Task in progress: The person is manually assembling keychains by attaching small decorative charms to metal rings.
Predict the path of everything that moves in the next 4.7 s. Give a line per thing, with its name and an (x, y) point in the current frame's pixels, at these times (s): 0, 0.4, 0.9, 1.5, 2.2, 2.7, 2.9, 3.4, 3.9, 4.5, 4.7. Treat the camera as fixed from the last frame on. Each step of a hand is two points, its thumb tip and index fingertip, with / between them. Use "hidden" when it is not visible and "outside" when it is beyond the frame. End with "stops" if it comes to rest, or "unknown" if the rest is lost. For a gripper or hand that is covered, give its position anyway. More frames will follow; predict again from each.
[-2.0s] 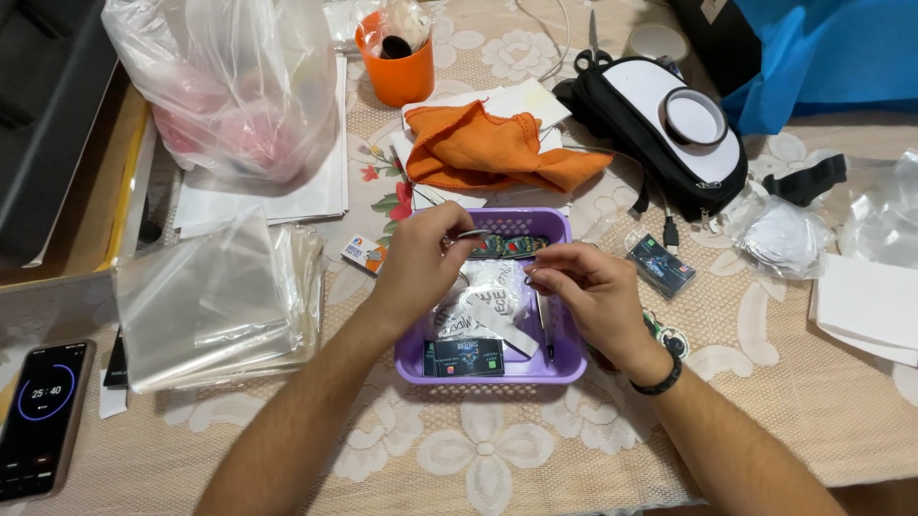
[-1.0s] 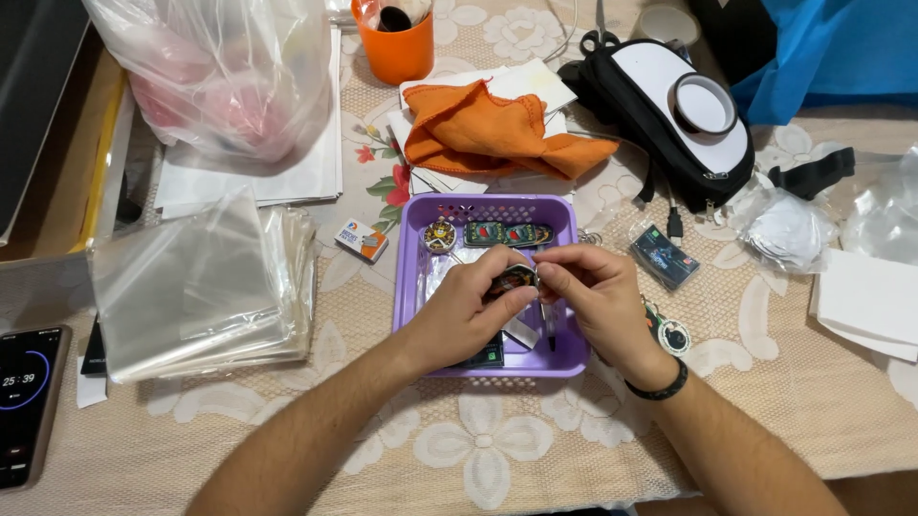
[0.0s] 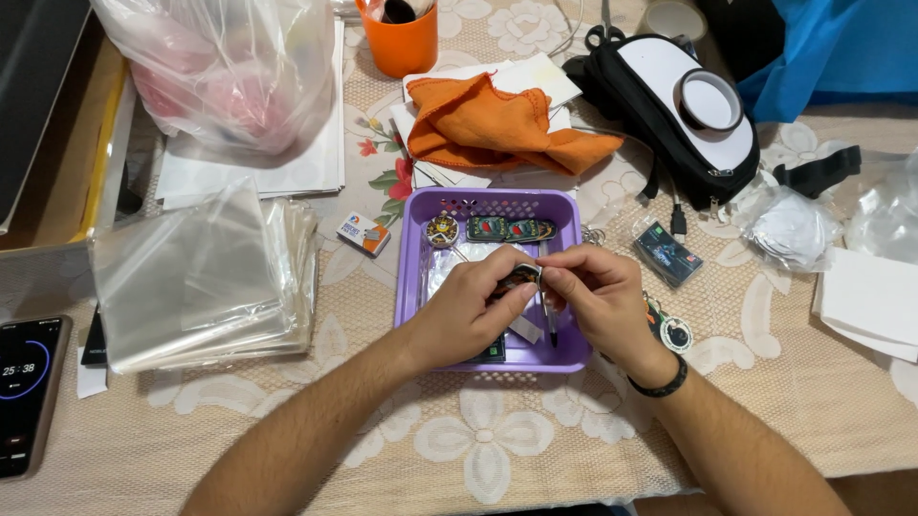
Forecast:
dark oblong charm: (519, 274) (516, 292) (514, 322) (527, 295) (520, 306) (510, 289) (599, 262) (653, 306) stops
small clear bag of metal rings: (594, 234) (594, 234) (594, 234) (594, 234) (594, 234) (594, 234) (594, 234) (594, 234) (596, 248) (522, 291) (519, 289)
metal key ring: (541, 277) (533, 292) (534, 302) (539, 293) (541, 297) (548, 287) (612, 241) hidden hidden hidden hidden
left hand: (534, 288)/(542, 280) (531, 299)/(521, 298) (533, 315)/(522, 315) (531, 290)/(537, 292) (536, 313)/(537, 306) (535, 304)/(536, 287) (530, 293)/(537, 274) (509, 258)/(512, 247) (511, 261)/(515, 250) (526, 311)/(537, 275) (524, 301)/(531, 268)
right hand: (546, 269)/(540, 261) (542, 283)/(536, 279) (538, 295)/(534, 283) (538, 284)/(534, 281) (534, 294)/(538, 301) (550, 278)/(551, 282) (609, 226)/(607, 236) (641, 201)/(642, 192) (608, 221)/(613, 193) (550, 263)/(563, 258) (553, 267)/(558, 249)

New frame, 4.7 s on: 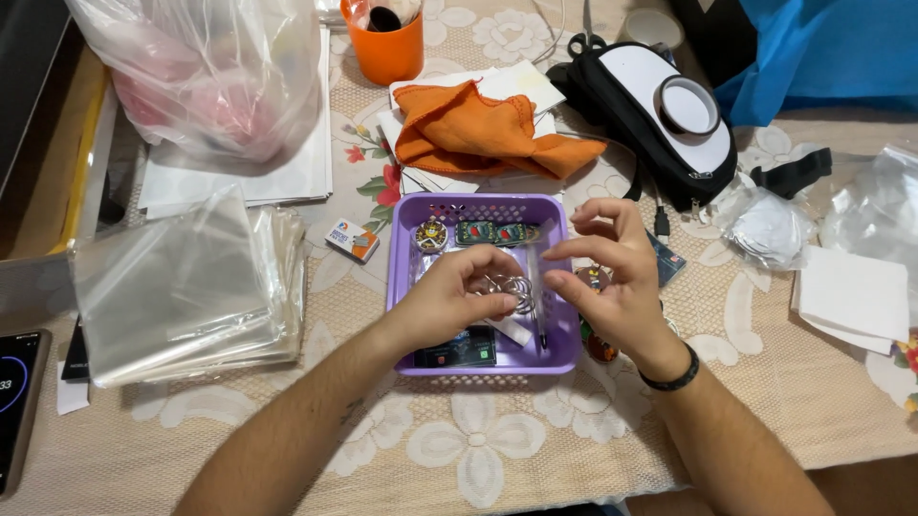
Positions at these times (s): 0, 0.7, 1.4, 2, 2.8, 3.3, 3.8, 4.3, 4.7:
round white and gold charm: (432, 235) (432, 235) hidden hidden hidden hidden (471, 213) (486, 256) (498, 277)
small clear bag of metal rings: (511, 291) (511, 278) (602, 212) (579, 214) stops
metal key ring: hidden hidden hidden (619, 184) (547, 235) (546, 237) (547, 238) (523, 259) (523, 279)
left hand: (516, 303)/(521, 271) (515, 296)/(517, 262) (487, 254)/(482, 222) (469, 234)/(466, 207) (444, 236)/(453, 242) (444, 232)/(446, 242) (475, 217)/(472, 199) (496, 260)/(498, 244) (506, 283)/(498, 257)
right hand: (544, 269)/(548, 251) (524, 283)/(529, 274) (620, 193)/(634, 214) (621, 180)/(624, 194) (545, 241)/(548, 228) (541, 246)/(549, 229) (549, 237)/(549, 236) (537, 259)/(525, 255) (526, 272)/(523, 266)

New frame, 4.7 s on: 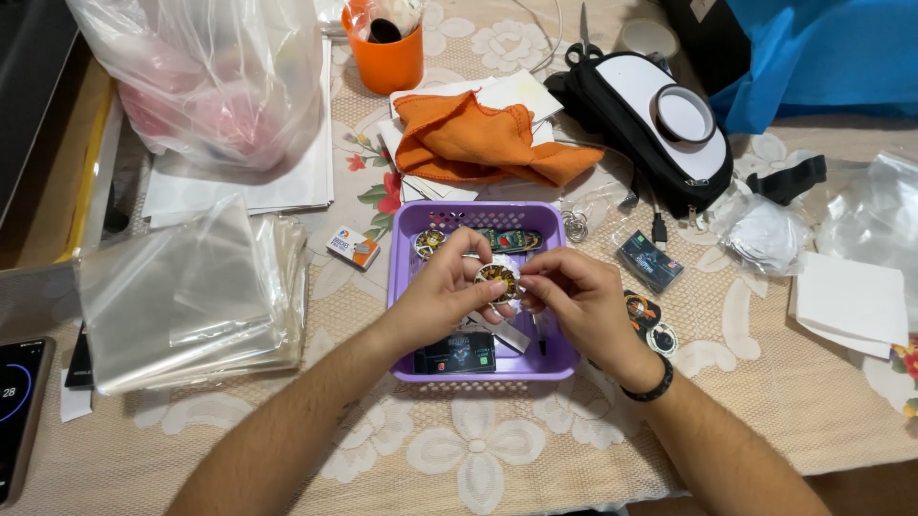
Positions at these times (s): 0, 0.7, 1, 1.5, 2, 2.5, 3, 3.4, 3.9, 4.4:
round white and gold charm: (496, 282) (496, 284) (493, 285) (495, 281) (497, 286) (494, 303) (494, 318) (497, 291) (510, 299) (504, 303)
metal key ring: (521, 284) (518, 290) (518, 285) (520, 287) (522, 292) (517, 308) (514, 315) (522, 286) stops
left hand: (504, 288)/(496, 262) (503, 286)/(513, 271) (504, 288)/(514, 272) (499, 286)/(509, 270) (507, 289)/(514, 280) (515, 311)/(506, 297) (507, 322)/(495, 321) (512, 294)/(515, 290) (511, 298)/(520, 305) (518, 307)/(519, 304)
right hand: (524, 277)/(521, 271) (517, 291)/(525, 264) (518, 285)/(521, 261) (524, 283)/(521, 269) (525, 284)/(522, 277) (521, 299)/(518, 299) (519, 301)/(515, 305) (525, 284)/(525, 269) (525, 287)/(523, 291) (522, 285)/(524, 287)

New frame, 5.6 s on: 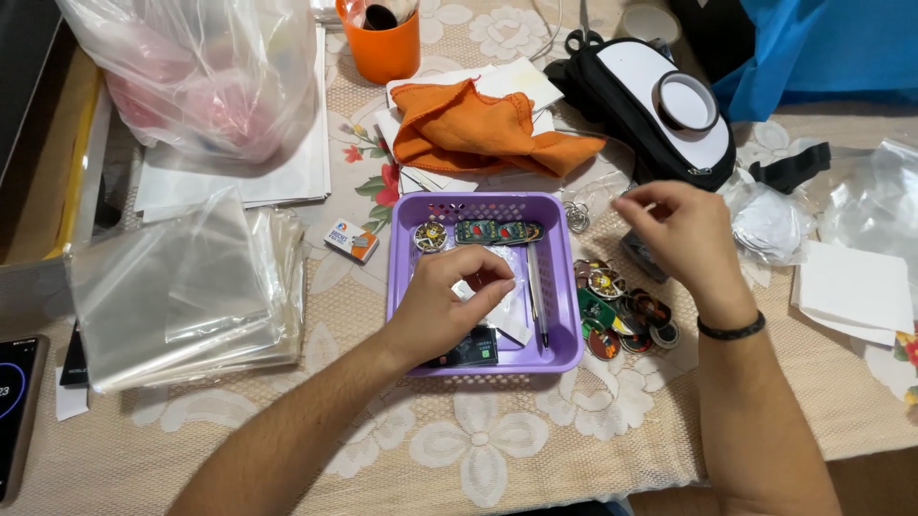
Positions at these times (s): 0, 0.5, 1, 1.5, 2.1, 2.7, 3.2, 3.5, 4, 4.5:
small clear bag of metal rings: (581, 214) (581, 214) (596, 196) (508, 281) (505, 277) (501, 272) (502, 272) (500, 276) (506, 277) (518, 267)
left hand: (509, 283)/(515, 278) (510, 285)/(516, 280) (513, 284)/(514, 258) (514, 293)/(519, 268) (512, 289)/(518, 267) (506, 282)/(514, 261) stops
right hand: (610, 213)/(619, 205) (599, 204)/(625, 169) (603, 189)/(609, 176) (554, 267)/(584, 219) (552, 276)/(567, 243) (548, 263)/(577, 243) (551, 281)/(541, 273) (515, 290)/(513, 266) (518, 282)/(525, 275) (552, 268)/(564, 274)

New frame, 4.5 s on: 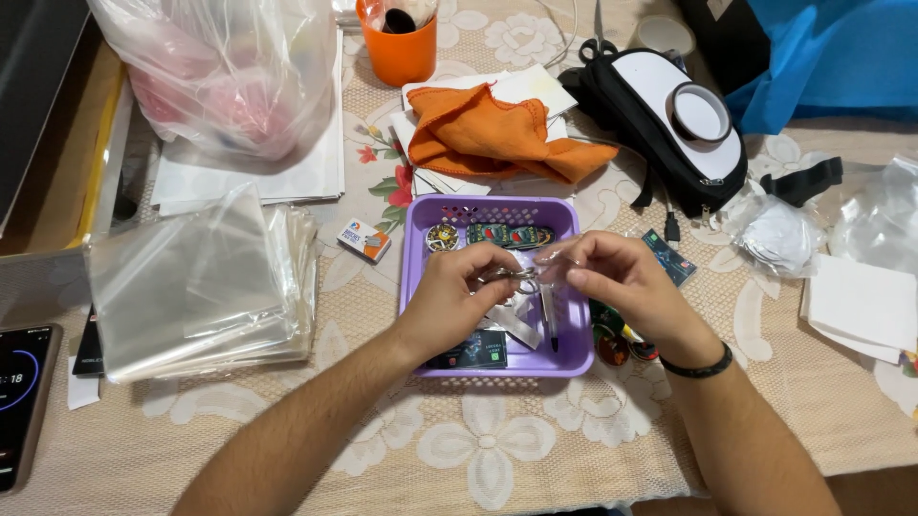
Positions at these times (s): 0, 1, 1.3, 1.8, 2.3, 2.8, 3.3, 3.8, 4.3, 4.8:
round white and gold charm: (442, 238) hidden hidden hidden (474, 206) (515, 256) (507, 273) (516, 278) (521, 290) (520, 297)
small clear bag of metal rings: (532, 272) (600, 220) stops
metal key ring: hidden (653, 183) (565, 237) (550, 252) (559, 245) (535, 275) (534, 284) (537, 284) (539, 293) (540, 300)
left hand: (513, 283)/(522, 265) (466, 232)/(475, 221) (461, 242)/(465, 252) (453, 237)/(461, 245) (468, 209)/(487, 198) (512, 265)/(502, 235) (519, 272)/(518, 256) (524, 278)/(529, 267) (528, 293)/(530, 276) (534, 300)/(532, 282)
right hand: (566, 274)/(577, 281) (659, 181)/(661, 175) (563, 242)/(568, 232) (551, 255)/(551, 246) (558, 248)/(559, 235) (539, 275)/(537, 264) (540, 277)/(543, 259) (539, 278)/(537, 269) (544, 282)/(542, 274) (543, 288)/(542, 285)

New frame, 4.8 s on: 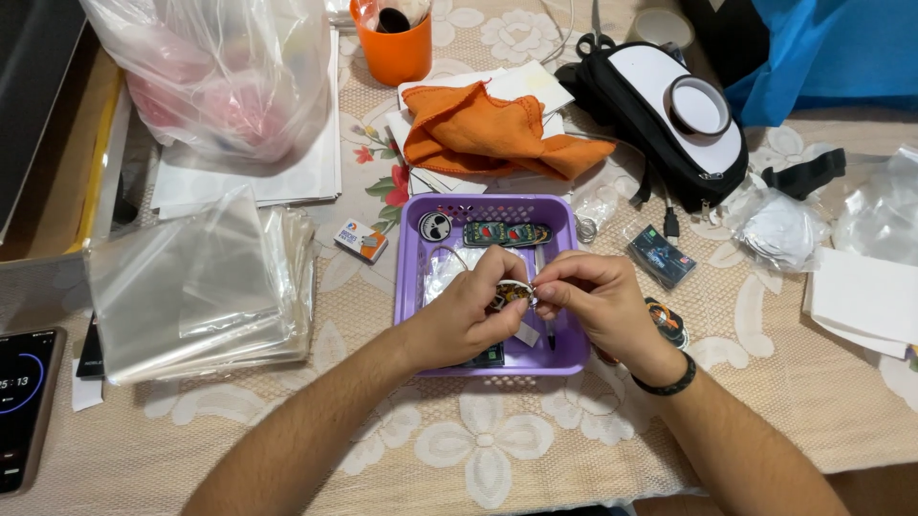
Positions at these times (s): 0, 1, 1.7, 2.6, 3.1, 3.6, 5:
round white and gold charm: (512, 295) (526, 309) (512, 280) (515, 300) (516, 303) (632, 271) (604, 317)
metal key ring: (534, 298) (533, 307) (533, 287) (534, 286) (538, 283) (616, 253) hidden
left hand: (527, 298)/(525, 280) (525, 315)/(518, 319) (526, 282)/(532, 274) (532, 304)/(533, 301) (533, 310)/(530, 303) (506, 254)/(508, 244) (511, 265)/(512, 242)
right hand: (537, 286)/(536, 283) (541, 298)/(538, 297) (534, 278)/(531, 274) (536, 280)/(528, 280) (543, 279)/(537, 282) (617, 246)/(611, 255) (612, 189)/(616, 172)

